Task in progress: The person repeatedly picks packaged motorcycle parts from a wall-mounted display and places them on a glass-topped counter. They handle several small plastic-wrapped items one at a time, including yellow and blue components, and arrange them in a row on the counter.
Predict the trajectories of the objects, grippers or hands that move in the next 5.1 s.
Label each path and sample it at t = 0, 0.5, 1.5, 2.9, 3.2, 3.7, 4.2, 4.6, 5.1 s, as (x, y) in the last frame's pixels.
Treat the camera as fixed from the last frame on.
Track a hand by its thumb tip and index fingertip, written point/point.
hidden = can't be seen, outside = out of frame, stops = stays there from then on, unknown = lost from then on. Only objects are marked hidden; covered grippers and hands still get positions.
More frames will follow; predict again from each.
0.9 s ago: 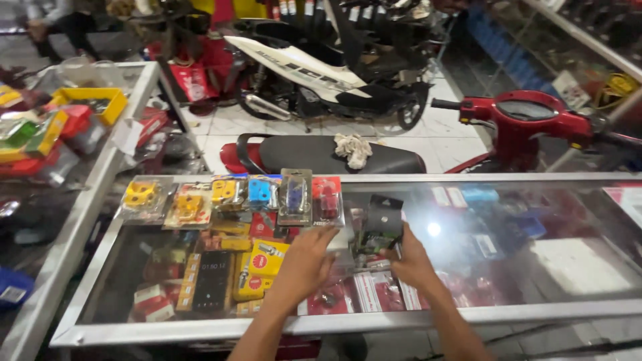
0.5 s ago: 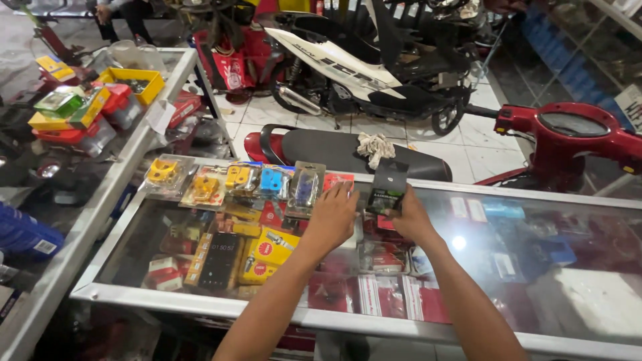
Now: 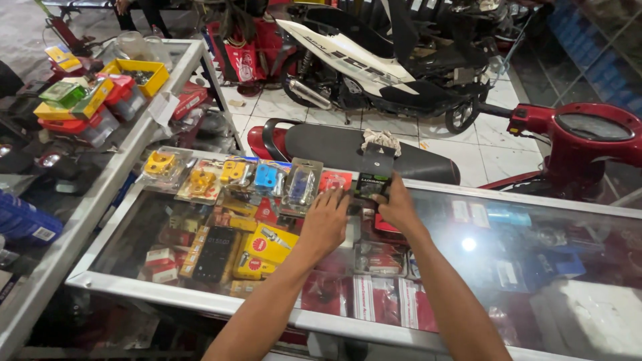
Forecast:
black and green Luximos box: (374, 174) (370, 173) (362, 184) stops
left hand: (345, 221)/(346, 196) (341, 215)/(346, 198) (361, 249)/(367, 228) outside outside unknown
right hand: (377, 196)/(386, 170) (373, 196)/(385, 173) (378, 225)/(404, 198) outside outside unknown

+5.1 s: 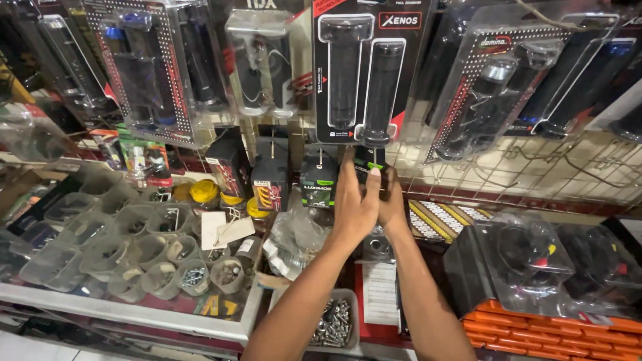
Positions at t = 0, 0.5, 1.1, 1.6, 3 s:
black and green Luximos box: (371, 168) (375, 172) (374, 204) (372, 220) outside
left hand: (375, 172)/(353, 149) (378, 173)/(357, 153) (382, 186)/(359, 170) (388, 253)/(361, 212) outside
right hand: (364, 182)/(375, 166) (375, 192)/(391, 171) (383, 229)/(406, 190) (395, 255)/(416, 211) outside

